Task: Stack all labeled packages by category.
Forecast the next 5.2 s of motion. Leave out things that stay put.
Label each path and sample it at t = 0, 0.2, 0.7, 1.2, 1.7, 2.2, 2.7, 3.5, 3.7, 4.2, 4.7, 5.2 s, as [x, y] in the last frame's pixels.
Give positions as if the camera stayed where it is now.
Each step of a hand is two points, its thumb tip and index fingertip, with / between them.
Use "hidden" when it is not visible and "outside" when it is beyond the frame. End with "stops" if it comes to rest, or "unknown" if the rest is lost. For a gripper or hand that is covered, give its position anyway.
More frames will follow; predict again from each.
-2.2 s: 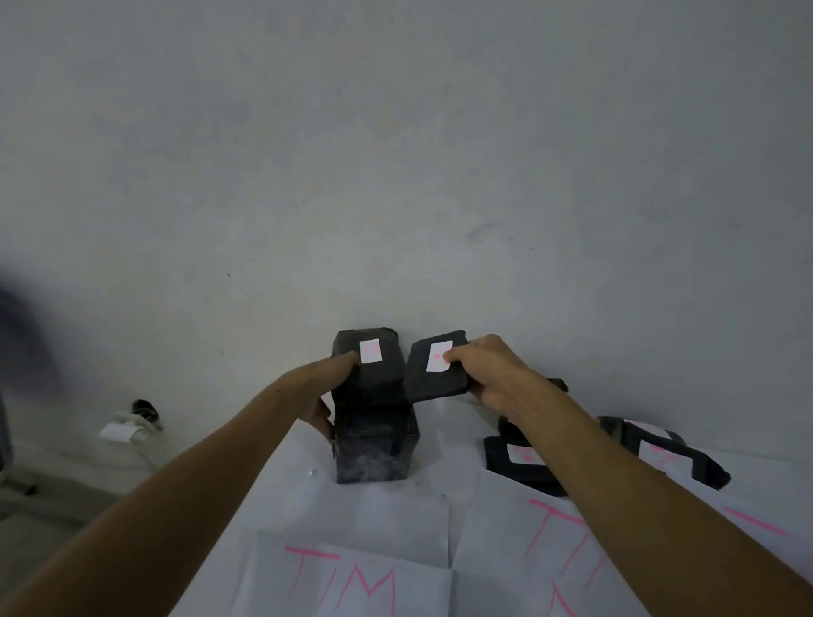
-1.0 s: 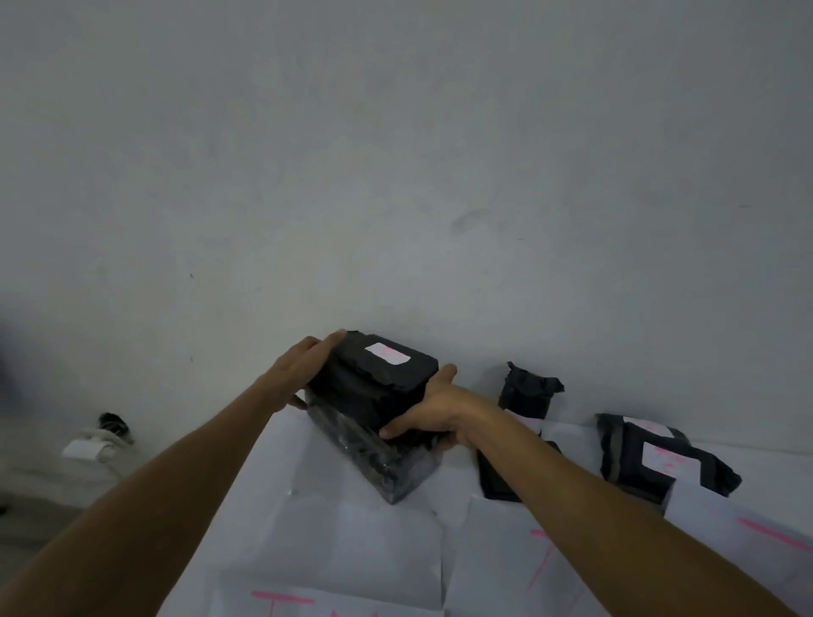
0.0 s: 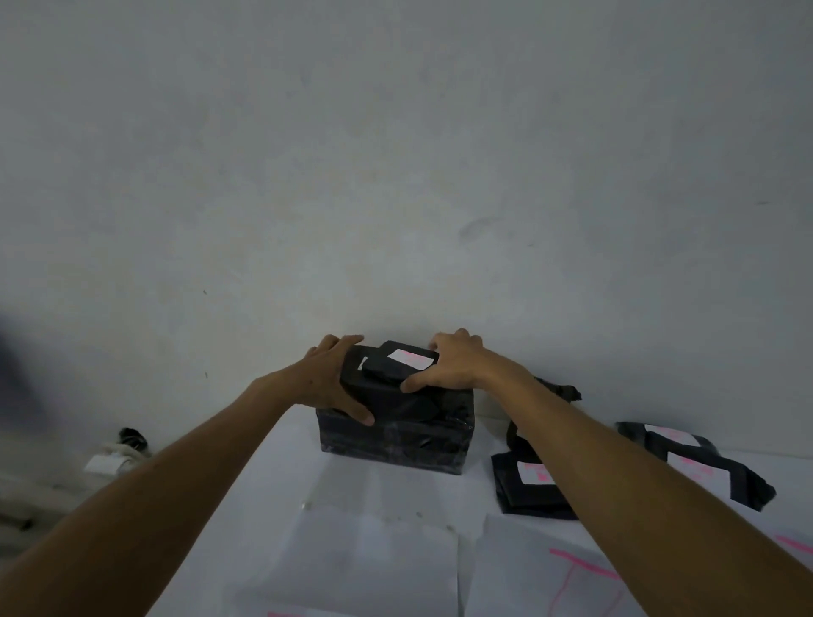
small flat black package with label: [403, 364] [407, 369] [405, 358] [422, 358] [415, 367] [401, 357] stops
medium black wrapped package with label: [385, 392] [387, 395] [383, 387] [394, 385] [391, 392] [387, 381] [394, 378] [386, 382] stops
paper sign reading TIM A: outside outside outside outside outside outside outside outside outside [352, 607] [335, 492] [339, 490]
left hand: [374, 422]/[362, 340] [370, 424]/[364, 345] [368, 409]/[358, 338] [392, 412]/[366, 350] [388, 415]/[378, 349] [386, 396]/[373, 347] [376, 416]/[326, 340] [354, 465]/[329, 464] [334, 508]/[289, 509] outside/[271, 551] [236, 518]/[250, 492] [242, 467]/[255, 462]
right hand: [401, 387]/[429, 346] [415, 403]/[431, 362] [412, 392]/[423, 346] [426, 392]/[442, 347] [417, 398]/[431, 357] [404, 381]/[418, 325] [416, 392]/[449, 358] [412, 416]/[423, 418] [406, 451]/[410, 462] outside [398, 555]/[412, 511] [416, 509]/[418, 513]

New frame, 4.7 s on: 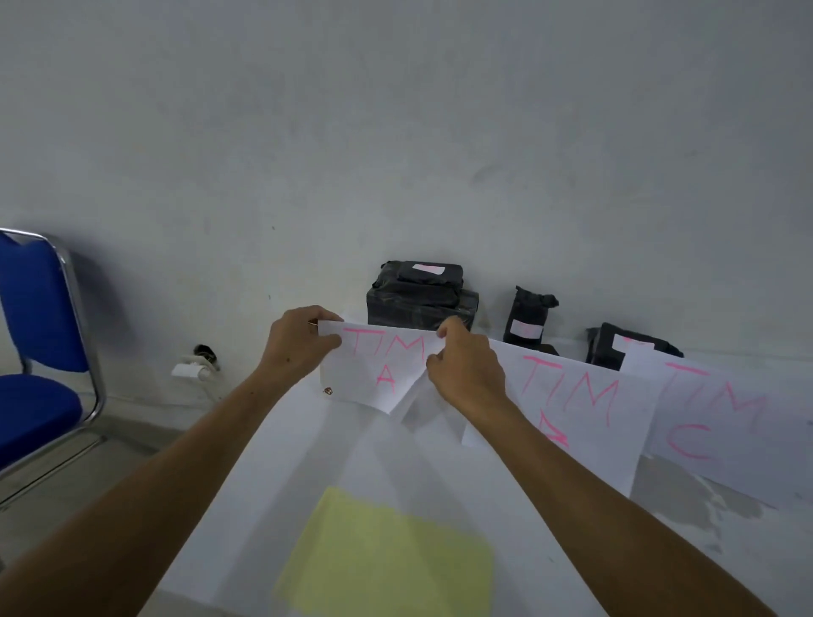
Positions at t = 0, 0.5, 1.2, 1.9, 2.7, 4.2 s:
paper sign reading TIM A: [379, 364] [381, 357] [383, 362] [382, 368] [412, 378] [412, 378]
flat rectangular black package with label: [544, 349] [544, 349] [544, 349] [544, 349] [544, 349] [523, 353]
left hand: [333, 339]/[339, 327] [330, 319]/[338, 317] [344, 310]/[334, 311] [343, 311]/[317, 306] [454, 304]/[456, 298] [512, 369]/[505, 341]
right hand: [432, 354]/[440, 335] [442, 339]/[443, 338] [445, 331]/[448, 332] [450, 336]/[453, 336] [542, 291]/[533, 293] [531, 305]/[541, 291]

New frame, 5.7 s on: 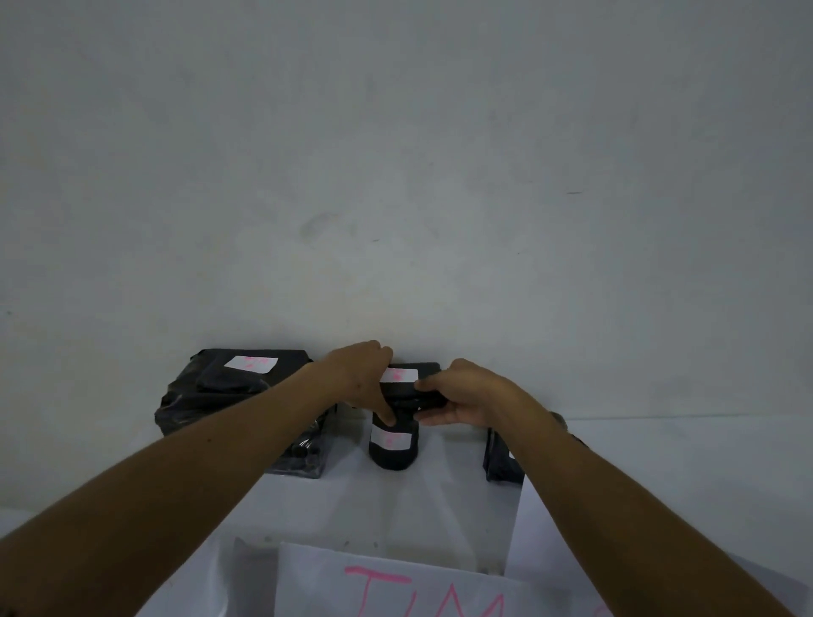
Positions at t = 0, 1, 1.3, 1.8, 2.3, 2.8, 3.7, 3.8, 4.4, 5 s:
chunky black package with label: [511, 458] [511, 458] [511, 458] [548, 440] [586, 381] [621, 403] [638, 450] [635, 450] [524, 448] [525, 455]
rolled black package with label: [528, 418] [528, 418] [528, 418] [528, 418] [528, 418] [554, 423] [539, 422] [538, 408] [548, 387] [529, 417]
tiny slim black package with label: hidden hidden hidden hidden [549, 454] [555, 454] [543, 449] [544, 436] [549, 413] [541, 412]
left hand: [395, 420]/[387, 369] [435, 395]/[425, 357] [498, 466]/[478, 424] [508, 411]/[495, 424] [527, 359]/[533, 369] [536, 462]/[543, 435] [536, 460]/[521, 438] [536, 448]/[521, 426] [534, 422]/[530, 409] [538, 420]/[532, 411]
right hand: [415, 390]/[419, 388] [472, 360]/[484, 375] [542, 418]/[569, 416] [553, 431]/[570, 434] [580, 414]/[591, 372] [609, 432]/[633, 399] [646, 485]/[648, 436] [643, 486]/[643, 438] [560, 454]/[559, 427] [557, 437]/[554, 393]

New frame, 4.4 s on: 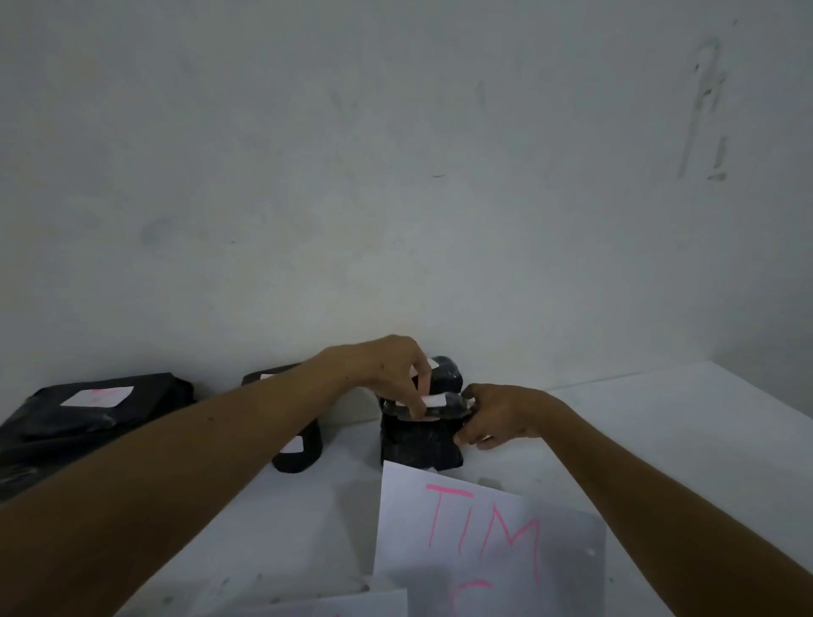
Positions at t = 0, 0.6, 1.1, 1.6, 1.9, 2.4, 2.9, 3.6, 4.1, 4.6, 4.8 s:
paper sign reading TIM C: [489, 560] [489, 560] [489, 560] [489, 560] [489, 560] [489, 560] [489, 560] [510, 602] [520, 590] [496, 548] [494, 527]
chunky black package with label: [420, 443] [422, 450] [422, 450] [422, 450] [422, 450] [413, 428] [418, 423] stops
rolled black package with label: [432, 378] [414, 412] [420, 410] [425, 408] [426, 409] [417, 388] stops
tiny slim black package with label: [431, 406] [427, 405] [429, 384] [429, 379] [432, 378] [422, 360] [415, 361] stops
left hand: [423, 416]/[419, 402] [425, 413]/[420, 405] [423, 399]/[417, 380] [424, 420]/[419, 376] [418, 432]/[414, 389] [407, 416]/[406, 369] [423, 400]/[410, 342] [434, 479]/[408, 489] [431, 505]/[407, 521] [393, 498]/[381, 507] [395, 485]/[386, 501]
right hand: [458, 443]/[461, 414] [451, 426]/[450, 382] [453, 428]/[453, 384] [452, 443]/[467, 380] [464, 475]/[455, 417] [428, 439]/[439, 403] [463, 423]/[484, 430] [528, 493]/[600, 502] [556, 500]/[595, 496] [504, 449]/[532, 426] [500, 430]/[524, 415]

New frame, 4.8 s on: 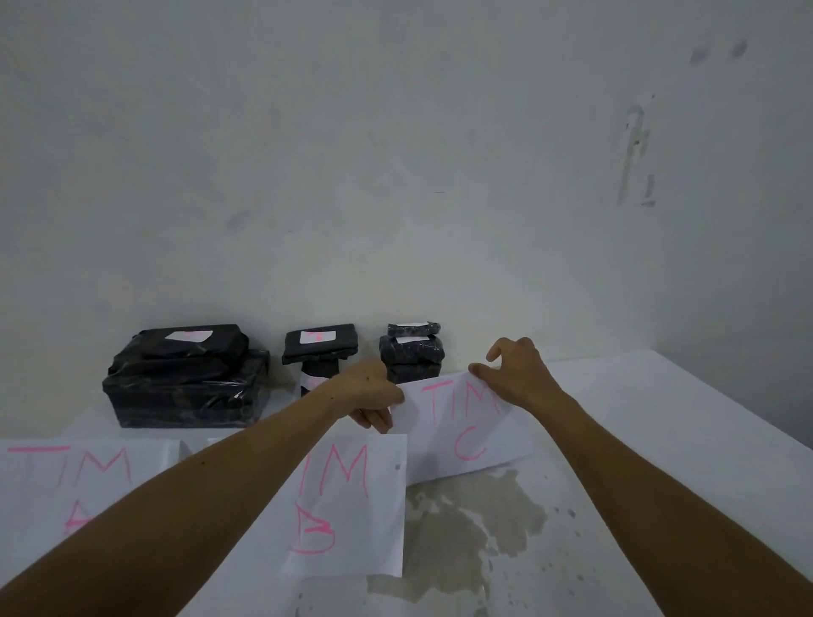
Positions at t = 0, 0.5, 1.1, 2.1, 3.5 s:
paper sign reading TIM A: [74, 499] [74, 499] [74, 499] [74, 499] [91, 478]
paper sign reading TIM B: [315, 506] [315, 506] [315, 506] [314, 451] [303, 455]
left hand: [397, 397]/[390, 409] [409, 393]/[398, 400] [301, 406]/[268, 424] [257, 387]/[254, 393] [2, 419]/outside
right hand: [471, 366]/[489, 361] [485, 372]/[509, 372] [391, 419]/[412, 443] [371, 378]/[376, 398] [170, 416]/[172, 405]

